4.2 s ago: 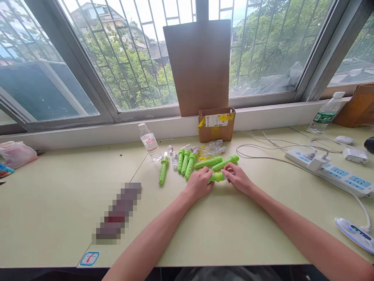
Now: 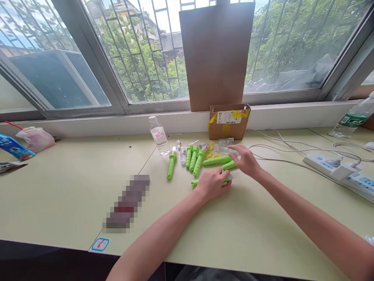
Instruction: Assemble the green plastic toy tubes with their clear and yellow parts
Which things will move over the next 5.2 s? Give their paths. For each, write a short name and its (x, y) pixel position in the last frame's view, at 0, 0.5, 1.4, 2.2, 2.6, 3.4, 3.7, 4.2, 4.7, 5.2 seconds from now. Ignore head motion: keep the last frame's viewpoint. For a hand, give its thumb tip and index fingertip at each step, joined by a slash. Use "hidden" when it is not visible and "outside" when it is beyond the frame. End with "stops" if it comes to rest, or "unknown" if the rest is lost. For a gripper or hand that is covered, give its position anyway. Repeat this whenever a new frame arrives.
green plastic toy tube with white tip: (211, 181) (212, 180) (214, 181) (215, 183) (217, 181) (222, 167) (223, 168) (223, 171) (222, 174) (223, 177)
clear plastic cap: (232, 152) (243, 171) (232, 181) (235, 185) (236, 182) (243, 175) (244, 175) (245, 178) stops
left hand: (229, 182)/(226, 177) (229, 180)/(226, 175) (230, 190)/(229, 173) unknown
right hand: (230, 154)/(227, 149) (249, 162)/(246, 168) (232, 177)/(227, 176) (225, 190)/(227, 186) (226, 184)/(228, 185) (235, 176)/(233, 168) (236, 177)/(235, 169) (234, 180)/(233, 172) (233, 181)/(230, 177) (234, 181)/(230, 177)

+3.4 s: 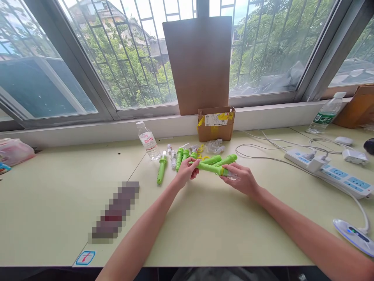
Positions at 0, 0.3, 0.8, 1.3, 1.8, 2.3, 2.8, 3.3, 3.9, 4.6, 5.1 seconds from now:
green plastic toy tube with white tip: (210, 168) (211, 169) (211, 172) (211, 175) (212, 177) (211, 176) (211, 178) (211, 177) (210, 180) stops
clear plastic cap: (230, 174) (232, 174) (232, 177) (230, 178) (231, 178) (229, 178) (229, 179) (229, 177) (225, 183) (229, 182) (226, 185)
left hand: (201, 160)/(197, 165) (203, 165)/(199, 166) (205, 164)/(201, 170) (208, 176)/(204, 174) (211, 176)/(209, 180) (212, 181)/(210, 177) (212, 183)/(210, 181) (211, 182)/(210, 178) (215, 186)/(207, 184) (214, 184)/(208, 183) (213, 188)/(209, 187)
right hand: (223, 176)/(221, 168) (224, 177)/(223, 169) (222, 180)/(221, 172) (221, 181)/(219, 177) (222, 181)/(219, 177) (222, 181)/(220, 178) (221, 184)/(219, 177) (222, 181)/(219, 177) (219, 186)/(215, 176) (219, 186)/(219, 183) (218, 187)/(215, 178)

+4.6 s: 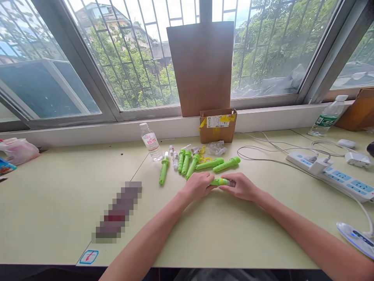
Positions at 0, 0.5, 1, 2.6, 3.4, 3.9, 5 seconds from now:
left hand: (216, 186)/(210, 184) (215, 190)/(211, 189) (218, 189)/(211, 186) (214, 182)/(216, 185) (216, 188)/(215, 184) (217, 190)/(216, 185) (220, 186)/(218, 180)
right hand: (221, 188)/(221, 185) (220, 189)/(217, 180) (220, 191)/(217, 181) (221, 185)/(223, 186) (221, 188)/(217, 178) (220, 191)/(221, 182) (221, 186)/(217, 178)

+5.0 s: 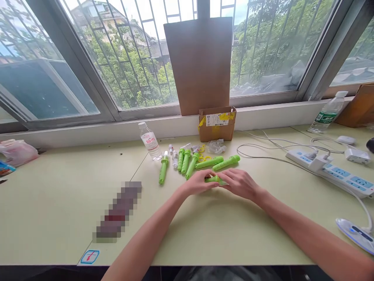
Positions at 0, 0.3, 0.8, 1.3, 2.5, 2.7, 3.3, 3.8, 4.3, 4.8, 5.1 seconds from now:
green plastic toy tube with white tip: (210, 179) (210, 180) (211, 183) (210, 184) (211, 177) (211, 178) (215, 182) (211, 192) (217, 188) (214, 179) (190, 160)
clear plastic cap: (224, 183) (225, 184) (225, 186) (227, 188) (230, 180) (231, 180) (228, 179) (228, 183) (231, 183) (230, 173) (208, 149)
left hand: (219, 185)/(218, 178) (219, 188)/(217, 182) (219, 191)/(214, 184) (215, 190)/(212, 185) (215, 182)/(217, 183) (214, 181)/(216, 183) (222, 188)/(219, 183) (228, 190)/(222, 192) (228, 191)/(221, 192) (221, 184)/(218, 182) (196, 161)/(194, 155)
right hand: (221, 184)/(217, 176) (221, 186)/(217, 177) (220, 190)/(221, 180) (222, 190)/(218, 182) (222, 183)/(227, 186) (223, 184)/(225, 185) (226, 175)/(231, 180) (226, 177)/(229, 182) (230, 174)/(235, 182) (231, 170)/(230, 175) (235, 167)/(228, 163)

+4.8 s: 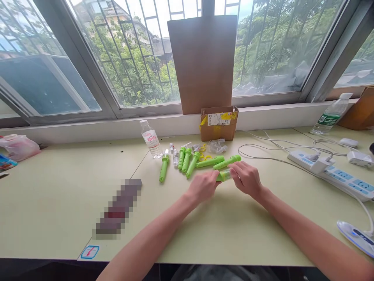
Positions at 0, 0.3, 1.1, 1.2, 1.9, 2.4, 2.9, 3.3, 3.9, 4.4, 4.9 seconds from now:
green plastic toy tube with white tip: (214, 179) (191, 159) (158, 167) stops
clear plastic cap: (230, 173) (209, 149) (164, 154) stops
green plastic toy tube: (227, 162) (227, 162) (227, 162) (227, 162) (227, 162) (226, 166) (225, 173) (219, 175) (220, 172) (217, 174) (215, 178)
left hand: (221, 184)/(218, 182) (197, 160)/(194, 154) (161, 162)/(156, 157) (161, 162)/(157, 158) (207, 170)/(205, 161) (211, 174)/(211, 163) (210, 174)/(211, 162) (208, 173)/(211, 162) (214, 176)/(213, 164) (215, 179)/(215, 165) (217, 183)/(214, 178)
right hand: (232, 170)/(231, 175) (236, 167)/(229, 163) (231, 169)/(226, 168) (231, 169)/(226, 168) (229, 168)/(226, 165) (229, 167)/(228, 166) (227, 170)/(226, 167) (224, 175)/(223, 171) (225, 172)/(225, 165) (226, 174)/(222, 169) (227, 169)/(223, 167)

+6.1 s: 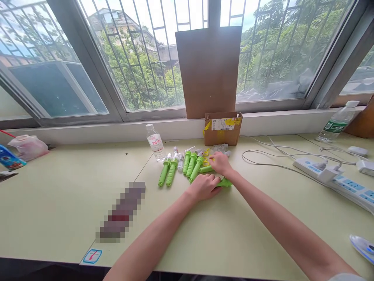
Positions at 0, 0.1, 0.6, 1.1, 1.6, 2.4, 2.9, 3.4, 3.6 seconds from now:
green plastic toy tube: (217, 183) (218, 183) (217, 182) (214, 180) (214, 177) stops
small yellow ring: (209, 158) (212, 156) (237, 163) (232, 170) (228, 172) (227, 172) stops
left hand: (220, 188)/(216, 184) (220, 188)/(215, 185) (220, 187)/(216, 184) (217, 183)/(213, 180) (216, 180)/(213, 177) stops
right hand: (211, 159)/(209, 162) (214, 158)/(210, 157) (239, 162)/(236, 160) (234, 170)/(231, 168) (228, 171)/(226, 169) (227, 168)/(221, 169) stops

